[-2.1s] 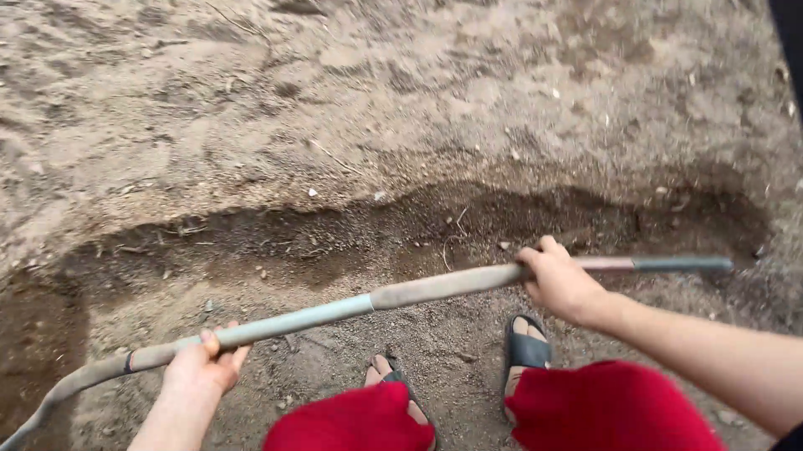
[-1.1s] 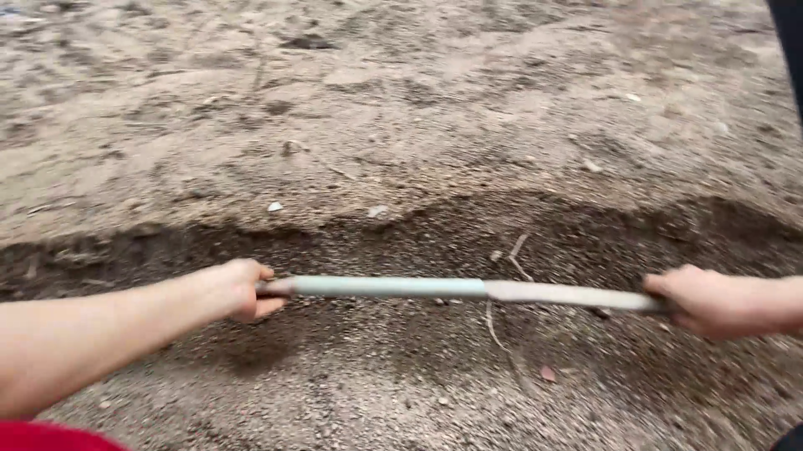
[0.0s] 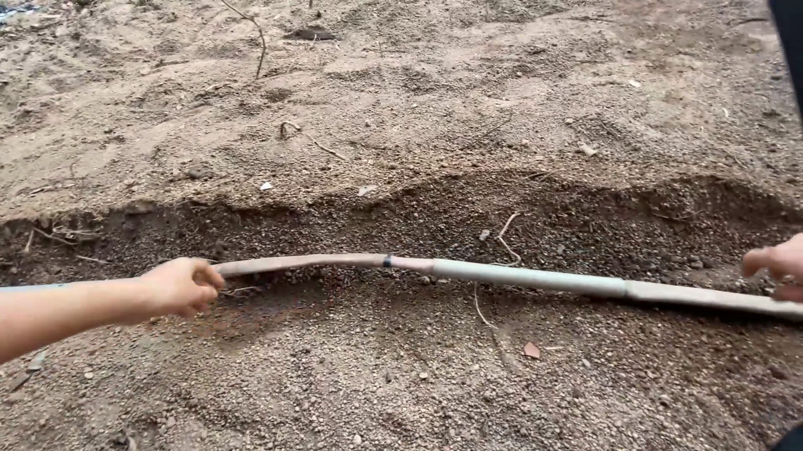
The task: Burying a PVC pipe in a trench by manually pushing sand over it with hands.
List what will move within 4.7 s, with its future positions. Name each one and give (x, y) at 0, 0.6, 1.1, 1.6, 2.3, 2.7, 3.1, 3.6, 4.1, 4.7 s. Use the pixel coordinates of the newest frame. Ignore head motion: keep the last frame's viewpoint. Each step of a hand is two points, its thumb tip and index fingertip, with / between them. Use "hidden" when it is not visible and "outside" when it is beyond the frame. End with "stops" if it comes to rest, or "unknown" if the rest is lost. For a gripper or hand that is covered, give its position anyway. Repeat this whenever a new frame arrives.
long jointed PVC pipe: (502, 274) (516, 284) (510, 303) (477, 300) (485, 295) (479, 290) (465, 306) (467, 295) (507, 295) (663, 283)
left hand: (212, 294)/(223, 289) (333, 275)/(346, 251) (348, 302)/(344, 289) (315, 308)/(320, 298) (595, 361)/(566, 272) (693, 339)/(625, 289) (591, 293)/(549, 255) (583, 272)/(524, 265) (668, 270)/(618, 236) outside/(757, 145)
right hand: (765, 299)/(739, 268) outside/(791, 308) outside (777, 314)/(760, 262) outside/(768, 210) outside outside/(774, 290) outside outside outside

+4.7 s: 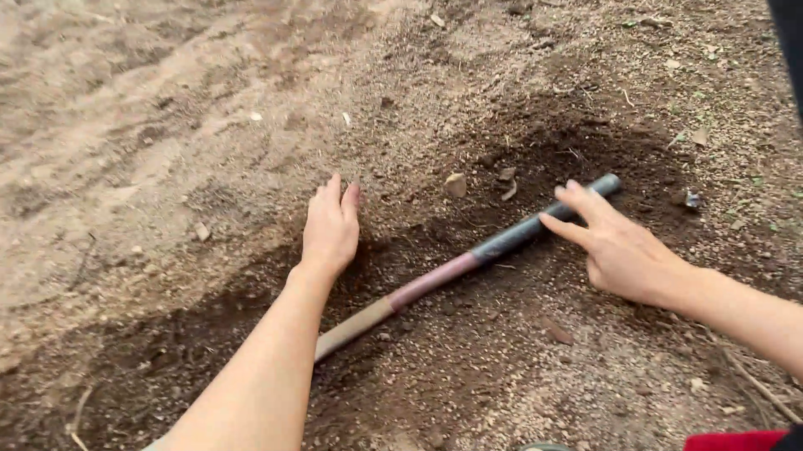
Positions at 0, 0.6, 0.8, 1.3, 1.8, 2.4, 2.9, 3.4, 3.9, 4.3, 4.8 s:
long jointed PVC pipe: (333, 341) outside outside outside outside outside outside outside outside stops
left hand: (354, 184)/(336, 175) (392, 259)/(389, 226) (373, 312)/(317, 276) (377, 306)/(312, 277) (377, 309)/(317, 275) (382, 311)/(319, 279) (383, 310)/(329, 272) (379, 306)/(321, 271) (315, 286)/(295, 260) (346, 231)/(339, 207) (434, 262)/(378, 228)
right hand: (599, 251)/(545, 217) (580, 247)/(521, 205) (578, 216)/(526, 202) (458, 141)/(447, 124) (529, 138)/(513, 153) (528, 204)/(543, 167) (422, 195)/(405, 140) (465, 273)/(437, 260) (522, 224)/(547, 176) (524, 224)/(545, 179) (527, 226)/(540, 183)

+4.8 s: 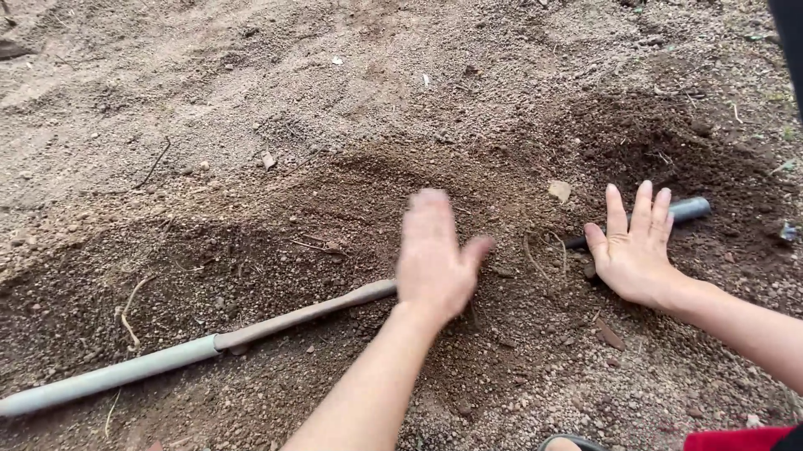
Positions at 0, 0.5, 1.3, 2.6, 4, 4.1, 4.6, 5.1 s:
long jointed PVC pipe: (138, 368) (147, 366) (136, 368) (81, 383) stops
left hand: (490, 236)/(439, 190) (555, 265)/(518, 205) (489, 253)/(469, 197) (292, 212)/(298, 191) (393, 303)/(371, 253) (356, 319)/(331, 265) outside outside
right hand: (588, 225)/(611, 184) (595, 233)/(605, 186) (595, 232)/(600, 188) (389, 234)/(380, 191) (410, 236)/(387, 194) (410, 237)/(388, 195) (387, 232)/(375, 194) (305, 271)/(297, 225)

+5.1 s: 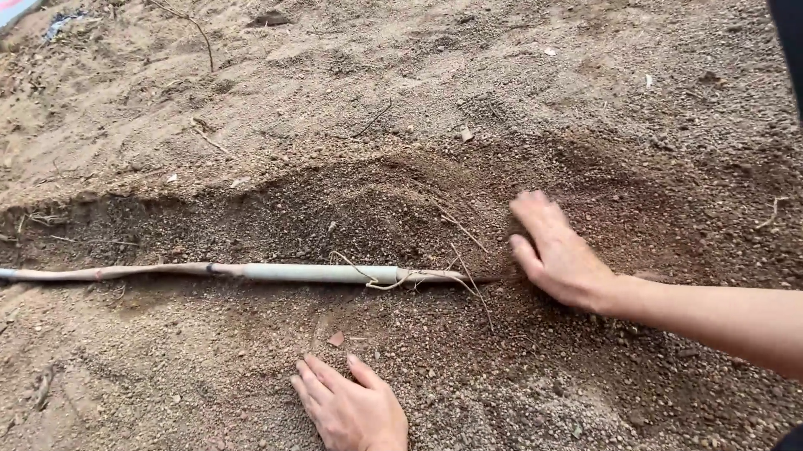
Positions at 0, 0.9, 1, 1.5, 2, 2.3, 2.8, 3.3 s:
left hand: (350, 357)/(304, 358) (353, 359)/(305, 355) (351, 361)/(303, 357) (351, 358)/(301, 355) (424, 250)/(375, 268) (338, 156)/(334, 154) (357, 170)/(393, 194) (438, 181)/(454, 205)
right hand: (511, 239)/(508, 197) (378, 236)/(371, 213) (359, 329)/(334, 295) (505, 229)/(521, 187) (488, 246)/(493, 202) (492, 246)/(492, 206) stops

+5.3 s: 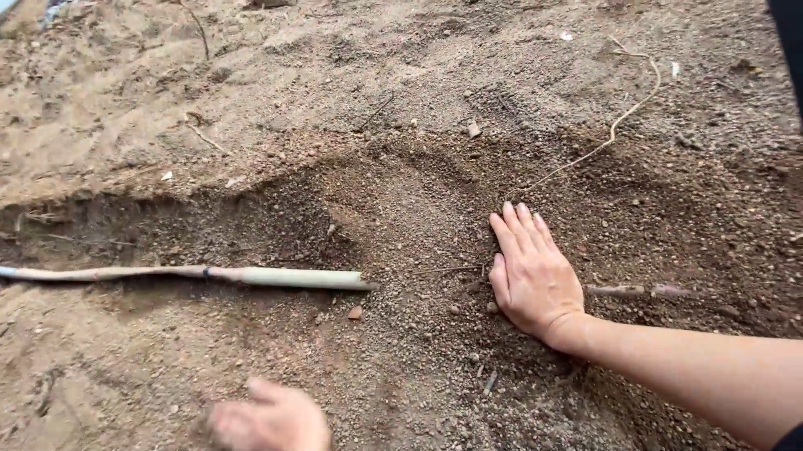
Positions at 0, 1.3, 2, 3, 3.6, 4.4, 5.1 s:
left hand: (265, 362)/(230, 382) (290, 282)/(246, 288) (215, 392)/(179, 422) (301, 305)/(263, 308) (300, 300)/(262, 303) (206, 373)/(171, 391) (234, 300)/(199, 319)
right hand: (492, 261)/(492, 215) (371, 238)/(328, 206) (340, 208)/(323, 185) (309, 254)/(290, 234) (312, 240)/(300, 206) (271, 160)/(274, 143) (268, 160)/(263, 157)

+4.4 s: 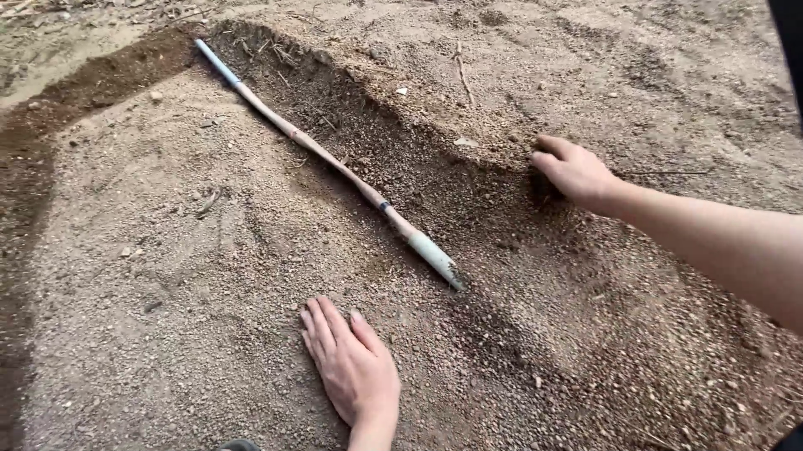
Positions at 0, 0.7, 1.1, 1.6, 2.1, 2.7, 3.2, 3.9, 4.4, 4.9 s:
left hand: (350, 313)/(312, 300) (406, 261)/(365, 252) (455, 251)/(421, 231) (342, 280)/(281, 290) (343, 276)/(292, 282) (349, 280)/(296, 284) (529, 248)/(476, 220) (446, 204)/(412, 208) (457, 127)/(471, 132) (396, 187)/(372, 190)
right hand: (534, 155)/(540, 135) (522, 148)/(513, 139) (489, 208)/(476, 185) (591, 179)/(606, 166) (462, 237)/(459, 207) (467, 212)/(459, 184) (526, 261)/(547, 219) (528, 271)/(536, 229) (522, 198)/(524, 155) (435, 156)/(424, 116)

